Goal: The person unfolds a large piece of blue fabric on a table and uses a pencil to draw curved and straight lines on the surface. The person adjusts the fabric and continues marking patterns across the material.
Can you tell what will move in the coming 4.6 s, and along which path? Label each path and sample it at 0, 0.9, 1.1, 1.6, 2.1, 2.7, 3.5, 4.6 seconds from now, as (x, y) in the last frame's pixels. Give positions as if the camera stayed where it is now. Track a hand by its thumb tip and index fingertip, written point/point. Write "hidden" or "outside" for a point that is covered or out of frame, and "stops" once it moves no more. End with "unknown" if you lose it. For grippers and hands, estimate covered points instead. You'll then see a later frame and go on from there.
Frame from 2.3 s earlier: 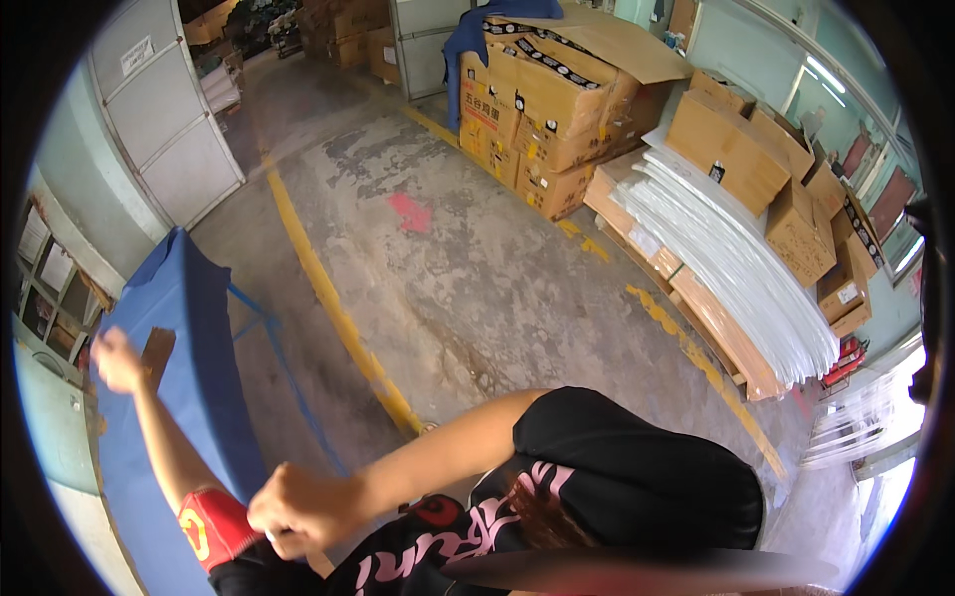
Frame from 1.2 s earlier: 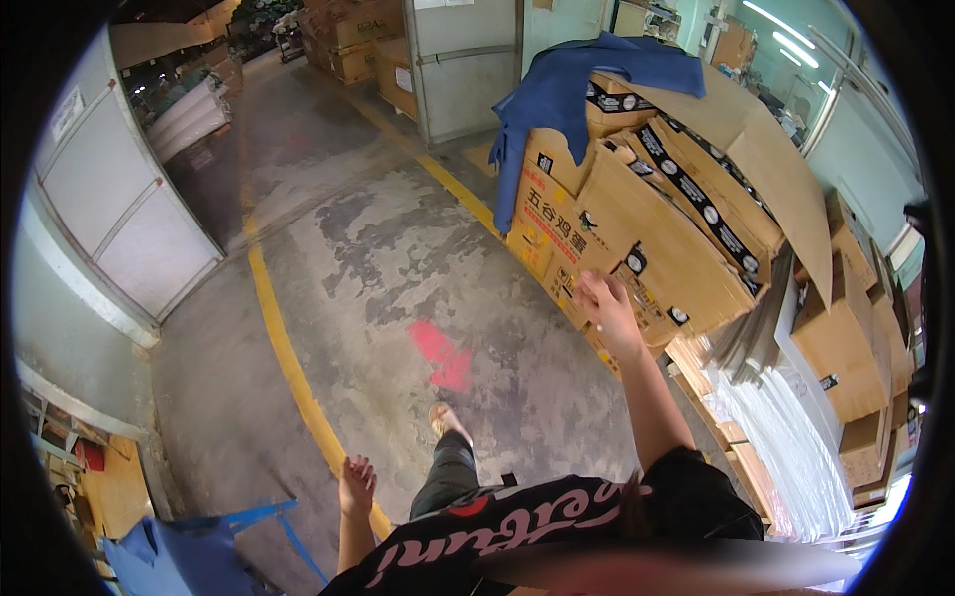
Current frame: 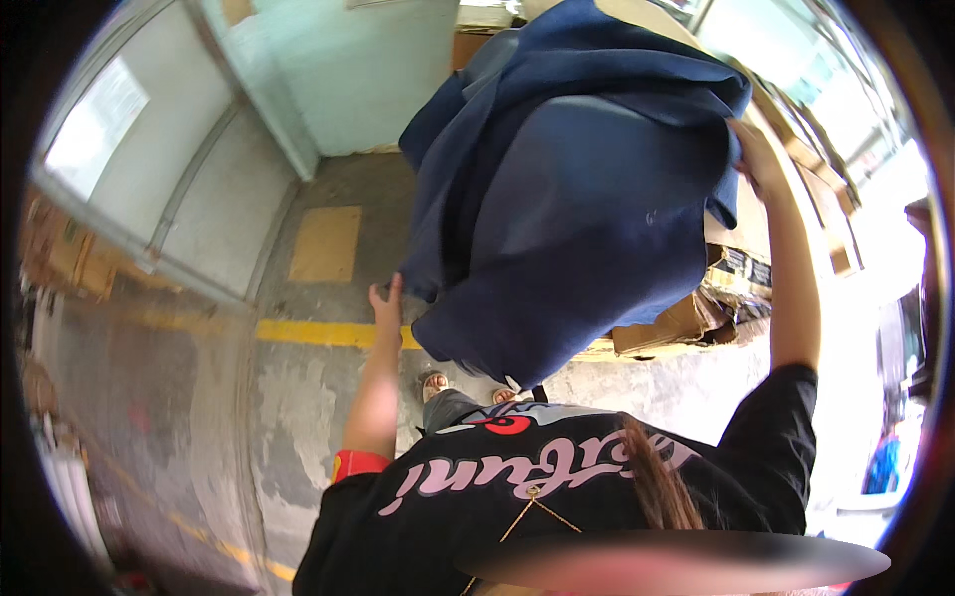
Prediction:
large blue leather-like fabric sheet: (564, 194) (670, 577) outside outside hidden (825, 584) outside outside
left hand: (388, 277)/(392, 284) (509, 415)/(522, 422) (621, 448)/(630, 455) (795, 445)/(792, 449) (845, 455)/(844, 452) (846, 470)/(845, 456) (834, 574)/(836, 571) unknown

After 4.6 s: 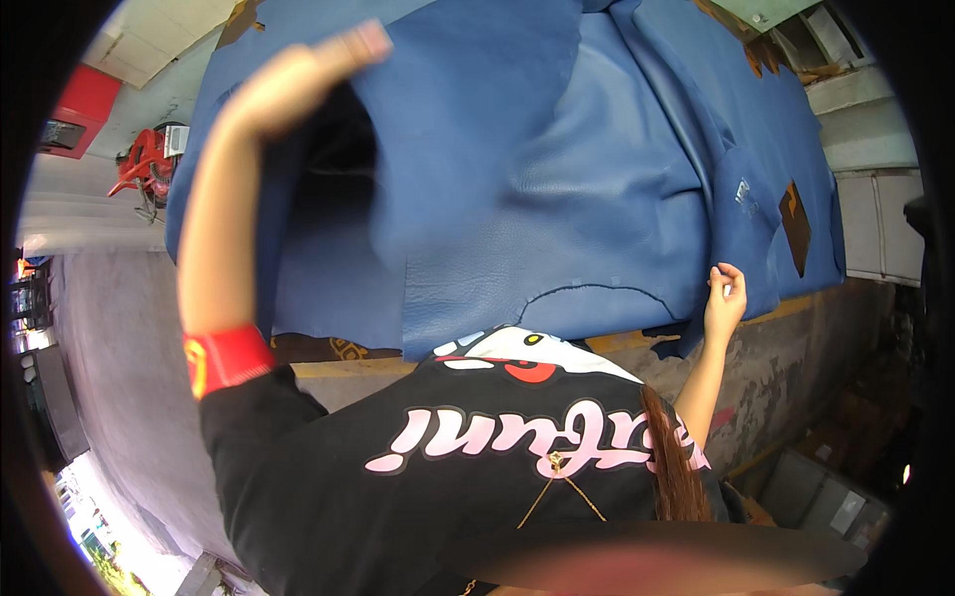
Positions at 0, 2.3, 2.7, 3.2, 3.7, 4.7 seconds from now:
large blue leather-like fabric sheet: (515, 179) (706, 125) (724, 116) (781, 152) (791, 176) (783, 212)
left hand: (362, 56)/(357, 73) (685, 257)/(674, 215) (673, 226)/(657, 204) (631, 158)/(612, 169) (671, 343)/(649, 346) (727, 397)/(699, 398)

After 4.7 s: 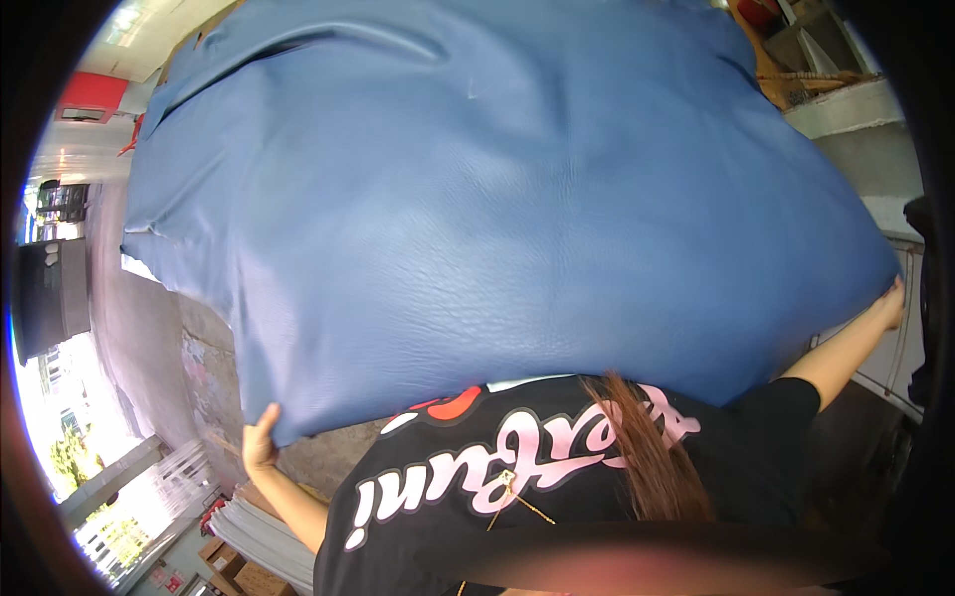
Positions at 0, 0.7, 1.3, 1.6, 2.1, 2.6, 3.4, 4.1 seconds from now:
large blue leather-like fabric sheet: (492, 209) (487, 215) (445, 189) (366, 189) (318, 181) (242, 186) (176, 207) (183, 190)
thin marking pencil with white end: hidden (776, 213) (744, 180) (737, 167) (491, 135) (553, 155) (213, 194) (215, 222)
left hand: (271, 402)/(270, 389) (394, 180)/(371, 149) (496, 127)/(468, 89) (241, 248)/(217, 263) (170, 279)/(177, 268) (149, 241)/(161, 226) (140, 278)/(141, 281) (172, 131)/(164, 116)
right hand: (895, 275)/(890, 285) (774, 217)/(775, 210) (738, 178)/(740, 176) (733, 164)/(733, 160) (486, 129)/(493, 144) (544, 140)/(543, 149) (209, 194)/(218, 199) (211, 221)/(219, 227)

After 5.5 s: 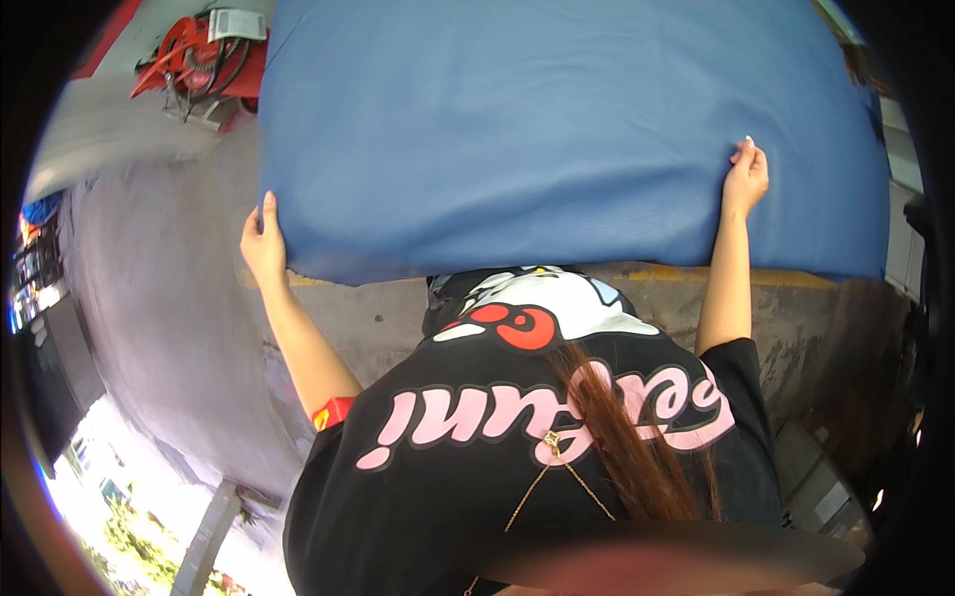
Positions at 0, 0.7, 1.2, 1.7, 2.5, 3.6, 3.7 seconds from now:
large blue leather-like fabric sheet: (537, 127) (617, 88) (649, 79) (675, 40) stops
thin marking pencil with white end: (749, 142) (716, 139) (721, 198) (776, 289) hidden (837, 164) (835, 159)
left hand: (271, 195)/(257, 207) (300, 268)/(301, 265) (235, 267)/(225, 270) outside (870, 192)/(868, 176) (870, 200)/(871, 185) (870, 199)/(870, 185)
right hand: (749, 140)/(738, 147) (718, 136)/(705, 148) (729, 203)/(709, 208) (776, 293)/(770, 289) (714, 386)/(709, 389) (839, 166)/(836, 168) (837, 160)/(835, 162)

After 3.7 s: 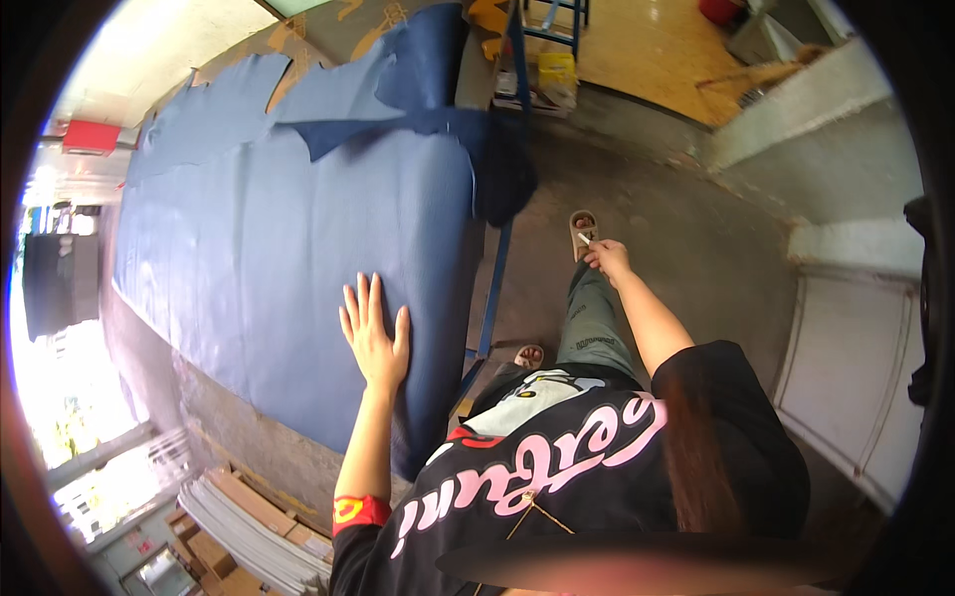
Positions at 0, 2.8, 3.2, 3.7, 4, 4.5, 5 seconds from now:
large blue leather-like fabric sheet: (295, 253) (282, 253) (271, 246) (295, 226) (294, 236) (285, 259) (297, 260)
thin marking pencil with white end: (586, 241) hidden (409, 62) outside (377, 52) (258, 319) (259, 321)
left hand: (402, 309)/(373, 277) (309, 479)/(297, 458) (381, 438)/(375, 458) (383, 375)/(364, 398) (375, 397)/(375, 407) (278, 385)/(277, 356) (290, 385)/(292, 381)
right hand: (590, 244)/(589, 249) (408, 105)/(414, 96) (414, 87)/(424, 76) outside (350, 17)/(348, 27) (258, 333)/(261, 337) (261, 332)/(262, 326)

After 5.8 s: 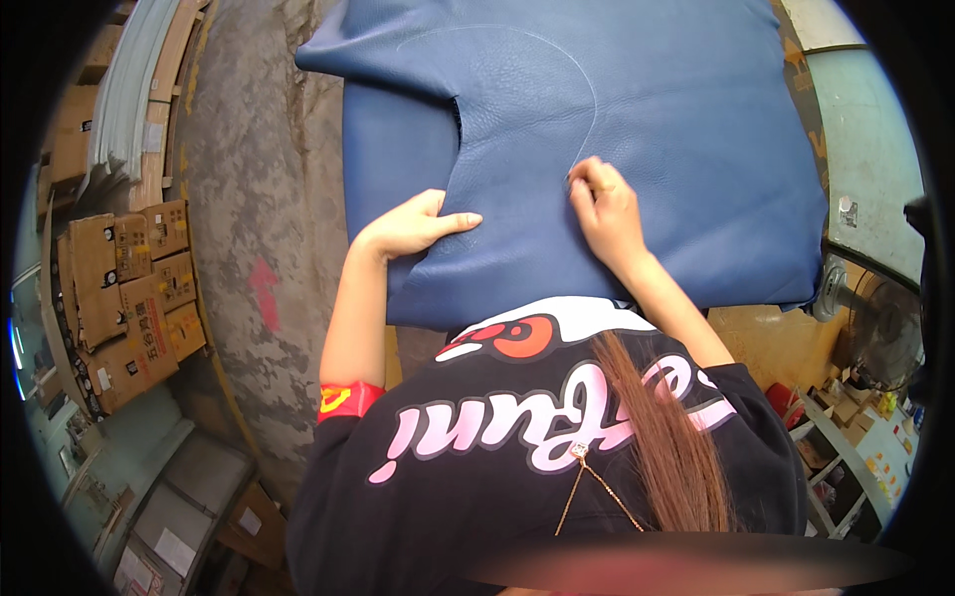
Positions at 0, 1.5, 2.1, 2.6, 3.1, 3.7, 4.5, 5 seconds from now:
large blue leather-like fabric sheet: (597, 112) (586, 100) (583, 82) stops
thin marking pencil with white end: (575, 177) (596, 73) (658, 54) (662, 53) (648, 43) (733, 74) outside (686, 2)
left hand: (482, 218)/(480, 222) (444, 182)/(466, 193) (405, 153)/(451, 151) (403, 151)/(449, 150) (408, 152)/(438, 145) (363, 161)/(331, 161) unknown
right hand: (577, 179)/(579, 180) (574, 72)/(570, 75) (636, 47)/(635, 49) (637, 47)/(636, 50) (633, 38)/(632, 43) (722, 61)/(710, 57) outside/(658, 2) outside/(670, 12)

